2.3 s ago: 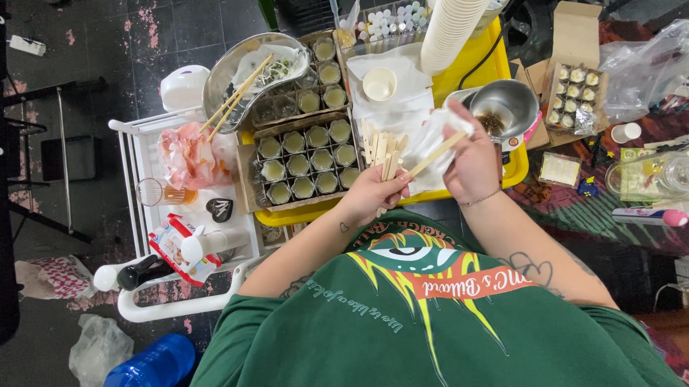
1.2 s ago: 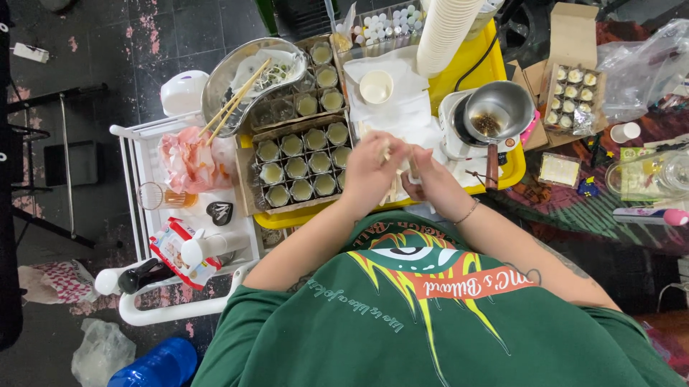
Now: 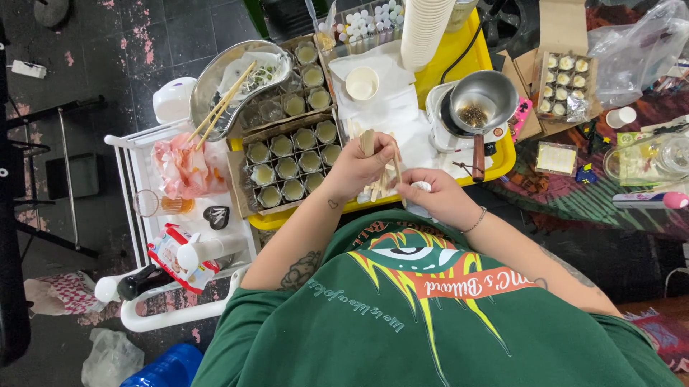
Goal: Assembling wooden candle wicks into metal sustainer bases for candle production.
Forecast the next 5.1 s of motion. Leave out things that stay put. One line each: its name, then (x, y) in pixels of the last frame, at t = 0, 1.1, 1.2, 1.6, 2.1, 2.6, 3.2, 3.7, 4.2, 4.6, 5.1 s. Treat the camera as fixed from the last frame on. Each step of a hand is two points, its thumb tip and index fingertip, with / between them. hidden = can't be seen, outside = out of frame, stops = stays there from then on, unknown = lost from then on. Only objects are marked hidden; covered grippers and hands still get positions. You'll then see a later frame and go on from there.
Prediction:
white paper tissue: (418, 198) (417, 190) (418, 190) (416, 191) (430, 193) (416, 191) (407, 167) (412, 164) (423, 154) (414, 159) (427, 164)
small bunch of wooden wicks: (367, 143) (363, 145) (364, 146) (363, 146) (369, 127) (353, 137) (379, 163) (378, 163) (366, 164) (377, 165) (386, 171)
flat wooden wick: hidden hidden hidden hidden hidden hidden hidden hidden (392, 149) (410, 148) (410, 173)
left hand: (392, 149)/(393, 157) (388, 150)/(386, 155) (389, 152)/(388, 156) (389, 153)/(388, 158) (377, 132)/(366, 138) (363, 142)/(363, 139) (391, 170)/(389, 173) (391, 167)/(390, 172) (385, 167)/(391, 168) (395, 171)/(397, 174) (405, 179)/(406, 183)
right hand: (400, 190)/(392, 191) (397, 184)/(395, 180) (400, 180)/(398, 180) (398, 182)/(397, 184) (415, 183)/(415, 188) (411, 185)/(401, 171) (390, 152)/(393, 155) (397, 150)/(405, 160) (414, 150)/(407, 130) (413, 147)/(406, 122) (467, 111)/(428, 123)

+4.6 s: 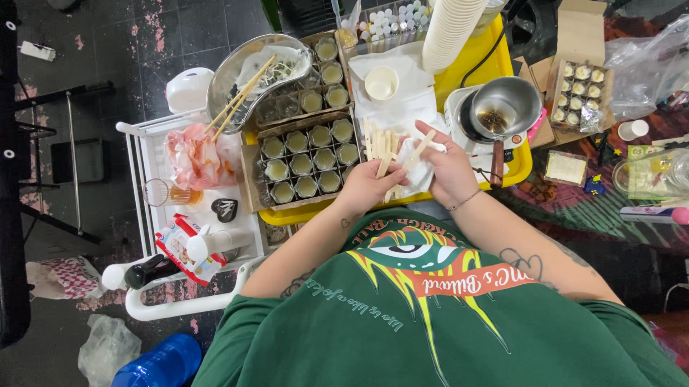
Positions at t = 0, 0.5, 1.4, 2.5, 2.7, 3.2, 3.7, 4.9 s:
white paper tissue: (422, 161) (435, 167) (424, 177) (430, 174) (429, 175) (424, 204) stops
small bunch of wooden wicks: (384, 166) (394, 172) (379, 157) (377, 138) (378, 139) (369, 144) (371, 143) (378, 148)
flat wooden wick: (419, 149) (417, 175) (423, 153) (405, 158) (405, 156) (401, 159) (400, 161) (401, 179)
left hand: (403, 173)/(404, 176) (412, 181)/(413, 185) (403, 159)/(401, 148) (401, 139)/(399, 145) (400, 140)/(400, 142) (394, 145)/(398, 146) (395, 144)/(399, 145) (402, 154)/(401, 158)
right hand: (421, 149)/(416, 124) (478, 116)/(438, 126) (461, 121)/(400, 144) (403, 177)/(408, 175) (405, 173)/(402, 173) (407, 177)/(406, 186) (403, 185)/(404, 184) (410, 175)/(410, 170)

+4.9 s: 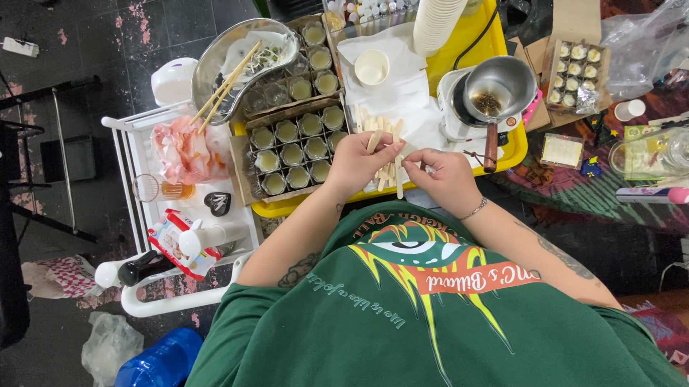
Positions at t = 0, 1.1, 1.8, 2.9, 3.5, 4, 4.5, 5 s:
white paper tissue: (419, 197) (421, 197) (425, 199) (430, 177) (435, 159) (423, 169) (424, 149) (441, 157)
small bunch of wooden wicks: (374, 141) (374, 140) (378, 140) (371, 159) (383, 161) (378, 164) (385, 168) (391, 171)
flat wooden wick: hidden hidden hidden hidden (410, 148) (427, 151) (428, 157) (424, 172)
left hand: (399, 147)/(398, 150) (400, 147)/(399, 150) (404, 146)/(407, 148) (383, 154)/(390, 151) (395, 169)/(403, 167) (408, 172)/(405, 174) (412, 176)/(408, 177) (417, 182)/(411, 186)
right hand: (408, 168)/(408, 163) (410, 170)/(410, 165) (413, 162)/(413, 169) (419, 157)/(411, 149) (427, 137)/(420, 125) (442, 120)/(422, 118) (457, 114)/(434, 107) (491, 105)/(439, 117)

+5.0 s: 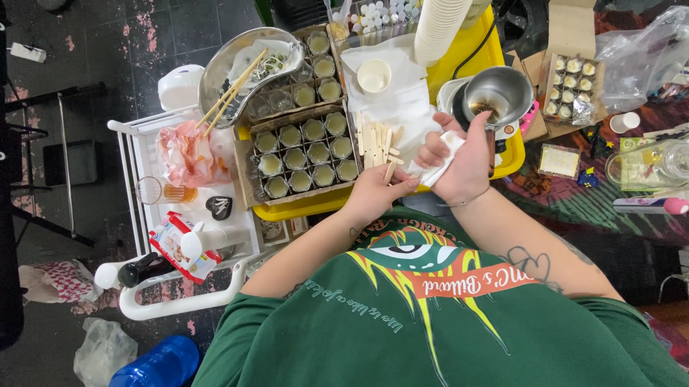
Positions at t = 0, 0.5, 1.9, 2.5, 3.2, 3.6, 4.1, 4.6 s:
white paper tissue: (439, 159) (445, 155) (420, 193) (424, 186) (421, 166) (412, 166) (415, 157) (422, 157)
small bunch of wooden wicks: (390, 172) (390, 171) (382, 141) (365, 128) (377, 143) (375, 168) (371, 146) (384, 148)
flat wooden wick: (422, 173) (421, 177) (413, 164) (392, 164) hidden hidden hidden hidden
left hand: (416, 183)/(409, 187) (416, 185)/(414, 181) (411, 146)/(412, 147) (380, 135)/(375, 134) (385, 148)/(395, 141) (394, 159)/(400, 158) (403, 157)/(396, 137) (400, 153)/(393, 147)
right hand: (488, 110)/(438, 120) (500, 107)/(441, 110) (406, 185)/(392, 165) (422, 173)/(413, 151) (429, 147)/(416, 144) (418, 175)/(389, 168) (442, 151)/(419, 149) (422, 162)/(420, 145)

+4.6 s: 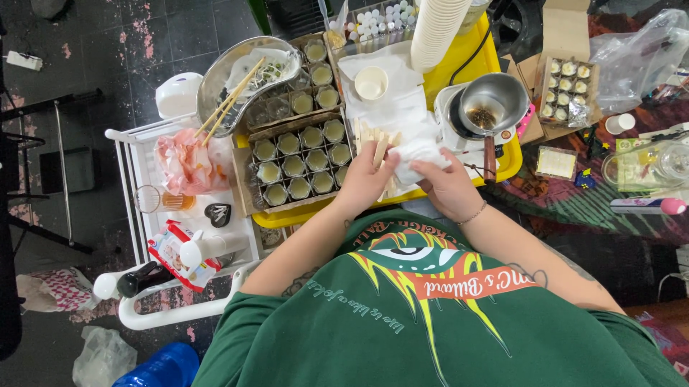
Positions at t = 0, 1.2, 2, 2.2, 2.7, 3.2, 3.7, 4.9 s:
white paper tissue: (418, 159) (449, 140) (431, 153) (410, 166) (407, 169) (423, 177) (431, 159) (434, 154)
small bunch of wooden wicks: (380, 152) (381, 170) (375, 148) (381, 144) (376, 133) (373, 114) (390, 168) (409, 177)
flat wooden wick: hidden (416, 168) (401, 168) (409, 158) (400, 162) hidden hidden hidden
left hand: (396, 155)/(389, 150) (403, 180)/(400, 182) (396, 165)/(387, 152) (403, 157)/(402, 148) (394, 148)/(390, 150) (379, 128)/(373, 128) (397, 158)/(401, 160) (409, 198)/(420, 175)
right hand: (418, 164)/(415, 148) (467, 113)/(453, 118) (470, 118)/(417, 126) (433, 135)/(394, 148) (429, 148)/(393, 152) (416, 184)/(416, 165) (424, 157)/(422, 140) (474, 135)/(432, 113)

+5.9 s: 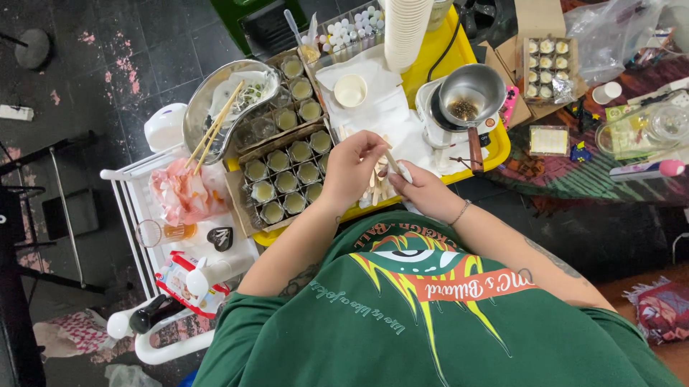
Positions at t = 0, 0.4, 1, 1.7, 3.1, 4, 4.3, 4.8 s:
white paper tissue: (404, 174) (429, 177) (442, 163) (458, 160) (467, 150) stops
pile of wooden wicks: (378, 181) (378, 181) (378, 181) (378, 181) (378, 181) (383, 150) (373, 139) (378, 136)
left hand: (385, 148)/(383, 147) (369, 138)/(361, 139) (367, 140)/(363, 139) (360, 170)/(355, 171) (365, 178)/(361, 178) (359, 170)/(355, 169) (352, 176)/(347, 176) (352, 178)/(348, 179)
right hand: (390, 180)/(383, 178) (421, 190)/(434, 173) (441, 171)/(448, 156) (464, 147)/(480, 143) (444, 174)/(459, 154) (377, 161)/(402, 130) (367, 160)/(401, 127) (374, 165)/(411, 115)

